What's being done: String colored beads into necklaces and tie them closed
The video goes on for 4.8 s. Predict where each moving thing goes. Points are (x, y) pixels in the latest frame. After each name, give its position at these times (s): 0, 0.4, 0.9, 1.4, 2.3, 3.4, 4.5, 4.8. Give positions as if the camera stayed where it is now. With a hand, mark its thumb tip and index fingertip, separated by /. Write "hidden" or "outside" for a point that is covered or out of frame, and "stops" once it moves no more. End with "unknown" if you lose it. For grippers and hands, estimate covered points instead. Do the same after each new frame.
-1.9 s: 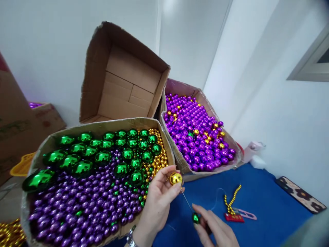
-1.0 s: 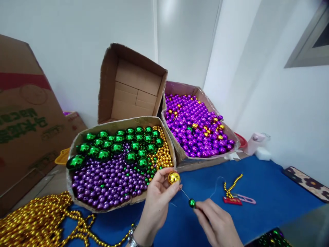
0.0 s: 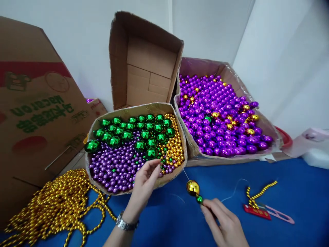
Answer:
long metal beading needle: (190, 181) (186, 180) (183, 180) (181, 183) (189, 195) (194, 184) (188, 188) (187, 190)
large gold bead: (193, 188) (190, 186) (187, 186) (185, 188) (185, 191) hidden hidden hidden
small green bead: (199, 199) (197, 196) (195, 196) (193, 197) (192, 198) hidden hidden hidden
small purple bead: hidden hidden (171, 167) (167, 170) (179, 184) (199, 207) (199, 215) (199, 217)
large green bead: hidden hidden hidden hidden hidden hidden (162, 168) (174, 176)
left hand: (163, 167)/(164, 162) (173, 172)/(175, 175) (170, 169)/(171, 162) (166, 168)/(168, 163) (179, 182)/(180, 181) (159, 154)/(156, 145) (166, 170)/(165, 158) (180, 183)/(175, 161)
right hand: (204, 210)/(200, 206) (203, 204)/(198, 203) (201, 204)/(197, 205) (200, 205)/(195, 205) (200, 203)/(195, 200) (201, 196)/(195, 198) (202, 202)/(194, 200) (199, 201)/(191, 200)

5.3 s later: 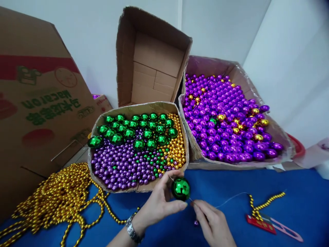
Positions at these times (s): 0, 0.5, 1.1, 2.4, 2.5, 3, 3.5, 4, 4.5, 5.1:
long metal beading needle: (190, 198) (186, 182) (187, 181) (197, 184) (202, 182) (194, 209) (188, 205) (279, 207) outside (310, 190)
large gold bead: hidden (200, 215) (200, 213) (205, 211) (206, 209) (207, 196) (207, 196) (208, 194) (205, 185) (200, 186)
small green bead: hidden hidden hidden hidden (212, 211) (214, 206) (215, 203) (215, 199) (215, 191) (212, 188)
small purple bead: (196, 223) (197, 222) (198, 221) (201, 215) (202, 212) (200, 194) (200, 194) hidden hidden hidden
large green bead: (180, 189) (190, 190) (191, 189) (191, 179) (195, 177) (184, 204) (192, 209) hidden hidden (186, 193)
small gold bead: hidden hidden (172, 159) (180, 169) (185, 168) (179, 197) hidden hidden hidden (191, 210)
short gold bead strand on thread: (262, 206) (262, 206) (262, 206) (262, 206) (262, 206) (262, 206) (262, 206) (273, 197) (253, 196) (250, 195)
left hand: (185, 204)/(181, 173) (169, 162)/(173, 162) (174, 160)/(175, 157) (184, 173)/(181, 165) (187, 170)/(186, 164) (179, 194)/(182, 195) (186, 194)/(191, 189) (201, 207)/(208, 200) (189, 203)/(204, 199) (238, 158)/(234, 151)
right hand: (198, 209)/(191, 210) (201, 206)/(196, 208) (202, 204)/(197, 207) (207, 196)/(201, 195) (212, 191)/(205, 189) (195, 215)/(194, 224) (199, 206)/(190, 200) (259, 207)/(245, 203) outside (284, 217)/(266, 212)

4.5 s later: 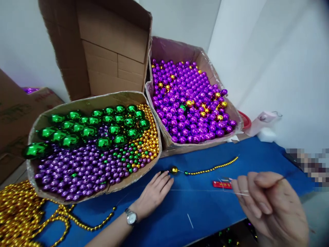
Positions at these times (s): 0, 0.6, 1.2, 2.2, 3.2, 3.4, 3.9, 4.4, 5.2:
long metal beading needle: (281, 180) (244, 154) (182, 164) (170, 181) (166, 174) (167, 173) (166, 176) (161, 178) (162, 180)
large purple bead: hidden hidden (159, 150) (153, 170) (173, 181) (174, 179) (172, 180) (166, 183) (170, 185)
left hand: (164, 190)/(177, 183) (201, 140)/(198, 134) (155, 145)/(162, 140) (154, 171)/(154, 162) (151, 179)/(151, 166) (135, 161)/(137, 157) (139, 158)/(142, 152) (140, 163)/(140, 160) (140, 166)/(142, 162)
right hand: (270, 185)/(260, 186) (228, 180)/(216, 180) (198, 187)/(190, 178) (183, 192)/(175, 187) (181, 193)/(175, 189) (183, 192)/(177, 188) (181, 192)/(174, 188) (178, 193)/(171, 190) (182, 195)/(176, 190)

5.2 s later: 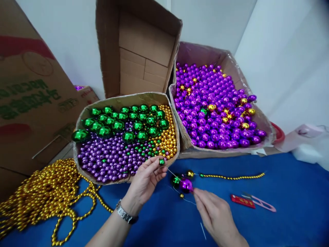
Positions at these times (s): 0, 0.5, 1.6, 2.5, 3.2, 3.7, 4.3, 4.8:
long metal beading needle: (179, 179) (176, 179) (176, 180) (175, 181) (173, 183) (164, 193) (158, 211) (157, 206)
large purple bead: (187, 186) (183, 185) (182, 185) (182, 186) (176, 188) (167, 199) (163, 217) (162, 213)
small green bead: (161, 162) (160, 164) (159, 166) (160, 167) (168, 180) (155, 197) (148, 228) (153, 209)
left hand: (161, 161)/(162, 158) (159, 162)/(160, 162) (158, 165)/(159, 161) (160, 166)/(159, 163) (166, 177)/(168, 177) (152, 191)/(159, 193) (144, 220)/(151, 219) (152, 204)/(154, 202)
right hand: (199, 198)/(192, 192) (196, 198)/(189, 192) (195, 199)/(187, 193) (196, 198)/(188, 193) (185, 199)/(180, 196) (175, 217)/(170, 207) (173, 238)/(167, 225) (172, 228)/(168, 232)

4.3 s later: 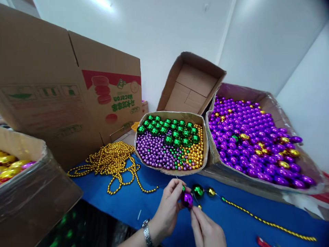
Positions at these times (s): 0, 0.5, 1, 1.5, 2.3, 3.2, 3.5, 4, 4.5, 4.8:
long metal beading needle: (185, 193) (185, 190) (188, 187) (188, 189) (189, 192) stops
large purple bead: (188, 200) (187, 197) (190, 191) (190, 194) (192, 198) stops
small green bead: (183, 189) (185, 185) (188, 180) (189, 181) (190, 184) stops
left hand: (182, 182)/(185, 187) (185, 181)/(186, 182) (188, 176)/(189, 177) (189, 178)/(191, 179) (189, 180)/(192, 183) stops
right hand: (194, 215)/(189, 209) (195, 210)/(190, 213) (196, 205)/(190, 204) (197, 208)/(192, 208) (198, 210)/(193, 212) stops

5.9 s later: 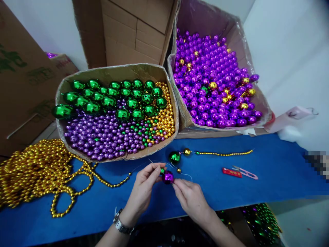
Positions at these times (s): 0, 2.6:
long metal beading needle: (164, 174) (190, 140)
large purple bead: (168, 178) (198, 152)
small green bead: (162, 172) (193, 145)
left hand: (161, 167)/(166, 166) (181, 112)/(183, 110)
right hand: (176, 185)/(173, 190) (206, 162)/(198, 162)

